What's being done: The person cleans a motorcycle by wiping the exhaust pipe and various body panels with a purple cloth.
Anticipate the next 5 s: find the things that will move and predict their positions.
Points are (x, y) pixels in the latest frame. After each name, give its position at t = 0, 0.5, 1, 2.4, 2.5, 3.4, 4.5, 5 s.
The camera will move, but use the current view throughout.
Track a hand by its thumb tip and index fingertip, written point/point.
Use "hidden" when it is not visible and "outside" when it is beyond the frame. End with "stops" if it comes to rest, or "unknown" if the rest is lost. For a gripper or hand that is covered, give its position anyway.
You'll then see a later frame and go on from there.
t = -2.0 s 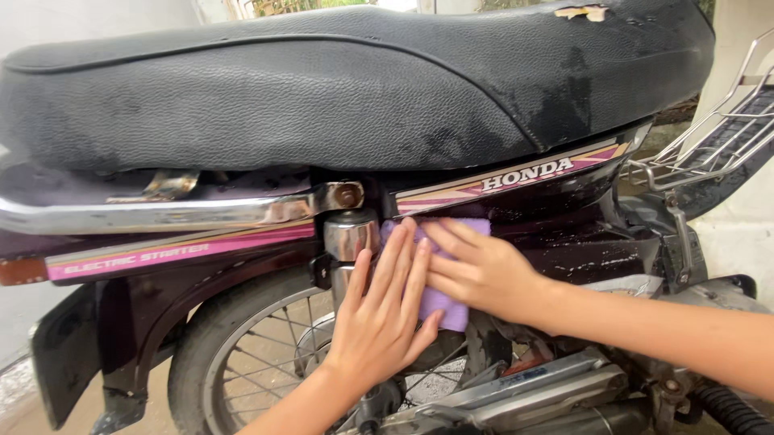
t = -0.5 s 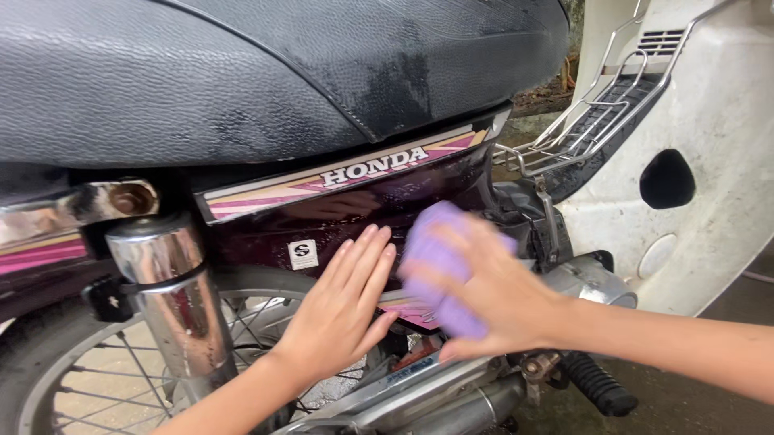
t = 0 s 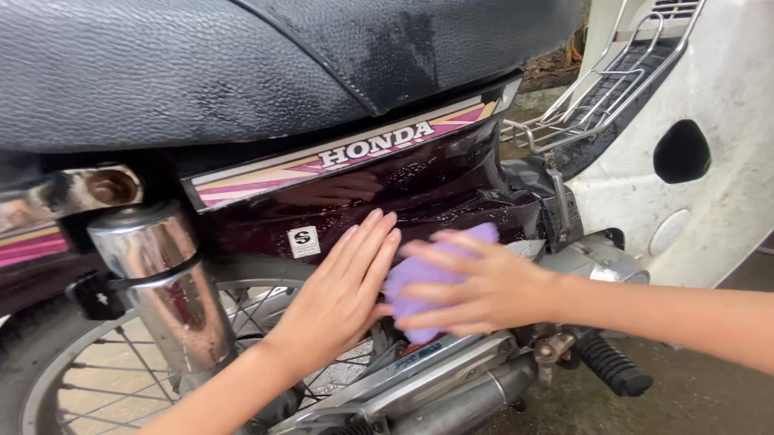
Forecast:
purple cloth: (435, 280) (438, 285) (482, 281) (452, 268) (481, 252) (504, 225) (526, 209) (487, 218)
left hand: (394, 304)/(397, 236) (359, 272)/(402, 238) (414, 324)/(407, 238) (400, 334)/(392, 237) (399, 333)/(390, 234) (437, 306)/(429, 229) (422, 294)/(397, 218) (426, 284)/(414, 219)
right hand: (439, 331)/(403, 326) (452, 336)/(419, 337) (497, 320)/(457, 326) (460, 309)/(424, 293) (486, 282)/(461, 261) (510, 207)/(511, 173) (539, 194)/(552, 211) (475, 201)/(516, 195)

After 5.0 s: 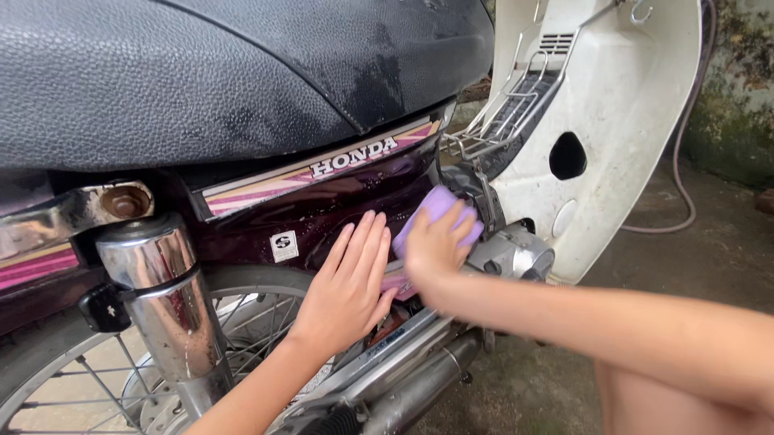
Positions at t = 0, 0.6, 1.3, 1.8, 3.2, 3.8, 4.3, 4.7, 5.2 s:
purple cloth: (438, 225) (444, 236) (421, 237) (425, 266) (587, 230) (545, 245) (554, 257) (555, 245) (540, 248)
left hand: (399, 287)/(387, 230) (393, 282)/(392, 238) (375, 291)/(380, 247) (375, 294)/(374, 241) (481, 327)/(478, 281) (518, 256)/(528, 234) (526, 275)/(528, 241) (522, 268)/(515, 243) (506, 262)/(509, 234)
right hand: (428, 211)/(460, 204) (423, 235)/(455, 208) (423, 278)/(401, 243) (428, 302)/(403, 315) (570, 247)/(557, 218) (542, 243)/(541, 225) (550, 249)/(574, 246) (540, 271)/(526, 251) (533, 244)/(529, 233)

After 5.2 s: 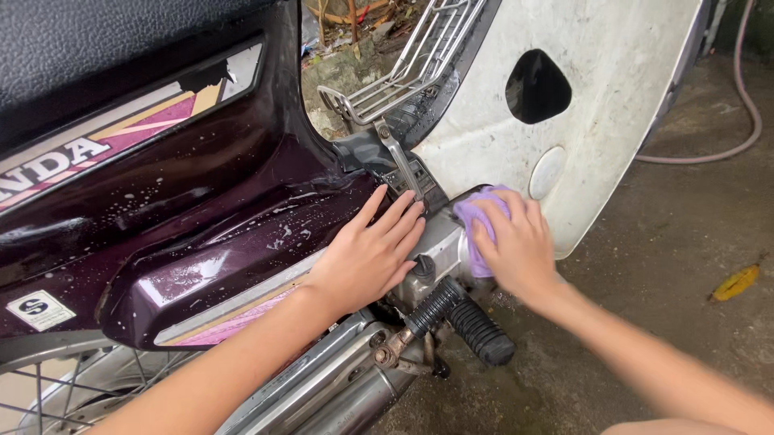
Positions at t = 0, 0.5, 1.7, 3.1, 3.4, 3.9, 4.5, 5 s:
purple cloth: (486, 227) (496, 224) (490, 270) (228, 255) (258, 310) (183, 343) (285, 269) (262, 271)
left hand: (414, 265)/(418, 224) (417, 266)/(420, 218) (352, 306)/(372, 255) (120, 421)/(63, 335) (120, 425)/(65, 320) outside/(47, 326) outside/(48, 326) outside/(42, 323)
right hand: (474, 225)/(472, 207) (464, 228)/(472, 212) (482, 302)/(463, 278) (265, 306)/(202, 278) (286, 355)/(226, 377) (226, 404)/(181, 403) (337, 297)/(258, 328) (308, 312)/(257, 315)

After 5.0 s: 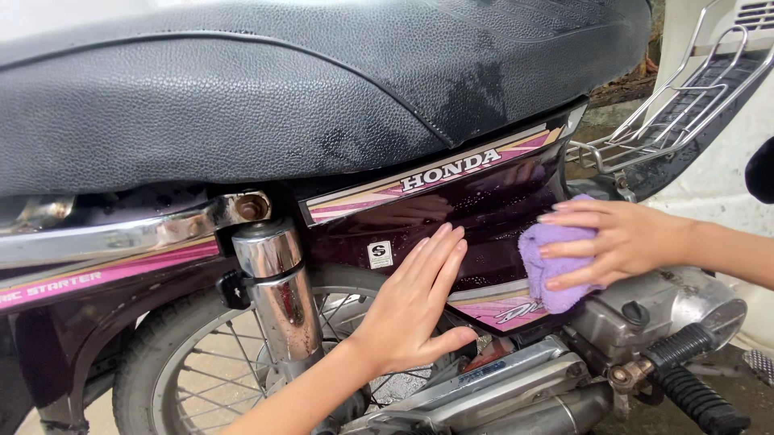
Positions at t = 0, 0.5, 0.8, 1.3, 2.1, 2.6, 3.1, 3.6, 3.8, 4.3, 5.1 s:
purple cloth: (561, 256) (533, 253) (485, 174) (475, 181) (502, 64) (489, 30) (467, 83) outside (500, 66) (451, 44) (321, 41)
left hand: (476, 335)/(466, 244) (457, 334)/(449, 253) (424, 276)/(402, 206) (432, 263)/(395, 195) (385, 182)/(330, 71) (413, 117)/(401, 28) (381, 105)/(358, 4) (368, 111)/(339, 15) (369, 120)/(339, 16) (360, 123)/(326, 21) (145, 135)/outside
right hand: (597, 295)/(549, 287) (533, 287)/(508, 283) (456, 214)/(424, 192) (458, 208)/(428, 212) (465, 140)/(429, 89) (444, 93)/(408, 40) (439, 171)/(387, 119) (447, 6)/(421, 10) (484, 158)/(448, 101) (395, 136)/(360, 68) (328, 133)/(222, 78)

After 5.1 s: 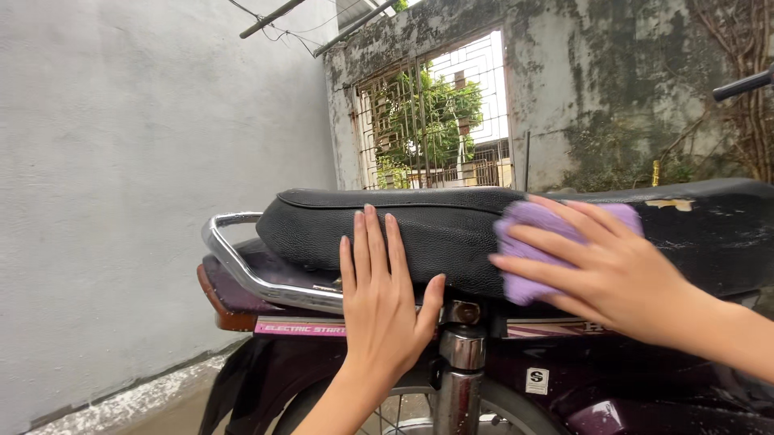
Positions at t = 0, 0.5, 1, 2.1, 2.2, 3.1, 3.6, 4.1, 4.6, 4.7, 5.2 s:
purple cloth: (556, 248) (493, 259) (448, 248) (573, 261) (576, 253) outside outside (752, 270) (753, 239) outside (768, 236)
left hand: (440, 274)/(390, 216) (418, 307)/(354, 234) (330, 277)/(300, 228) (294, 288)/(269, 247) (327, 288)/(306, 243) (702, 294)/(711, 237) (698, 278)/(716, 239) (687, 273)/(682, 213) (702, 279)/(720, 232) (702, 278)/(727, 232) (706, 254)/(708, 202)
right hand: (540, 293)/(498, 257) (481, 316)/(430, 281) (438, 311)/(387, 275) (562, 298)/(541, 257) (517, 271)/(521, 231) outside/(768, 245) (772, 268)/(764, 227) (736, 318)/(721, 271) (728, 263)/(724, 224) (762, 290)/(753, 247) (753, 256)/(735, 223)

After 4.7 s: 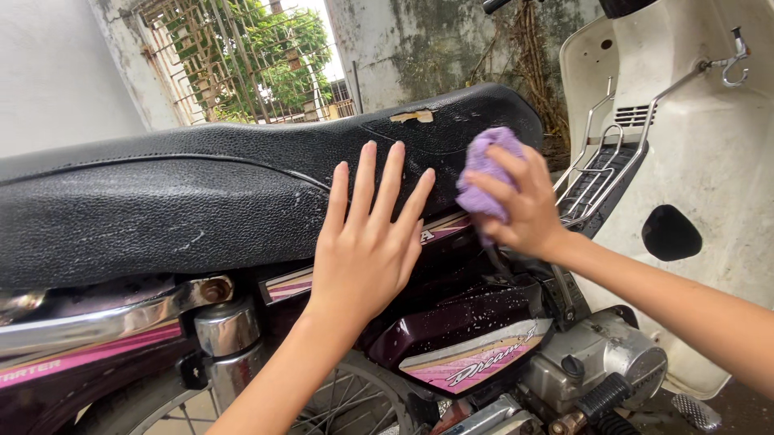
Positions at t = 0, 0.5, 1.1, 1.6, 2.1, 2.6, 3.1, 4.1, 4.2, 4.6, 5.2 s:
purple cloth: (489, 179) (473, 165) (411, 156) (474, 319) (635, 214) outside outside outside outside outside outside
left hand: (422, 223)/(433, 170) (423, 196)/(416, 139) (261, 224)/(271, 158) (340, 363)/(341, 274) (558, 280)/(549, 208) (666, 92)/(648, 40) outside outside outside outside outside
right hand: (480, 217)/(470, 176) (466, 187)/(449, 155) (399, 163)/(375, 136) (468, 414)/(417, 335) (604, 233)/(577, 210) outside/(755, 116) outside outside outside outside outside

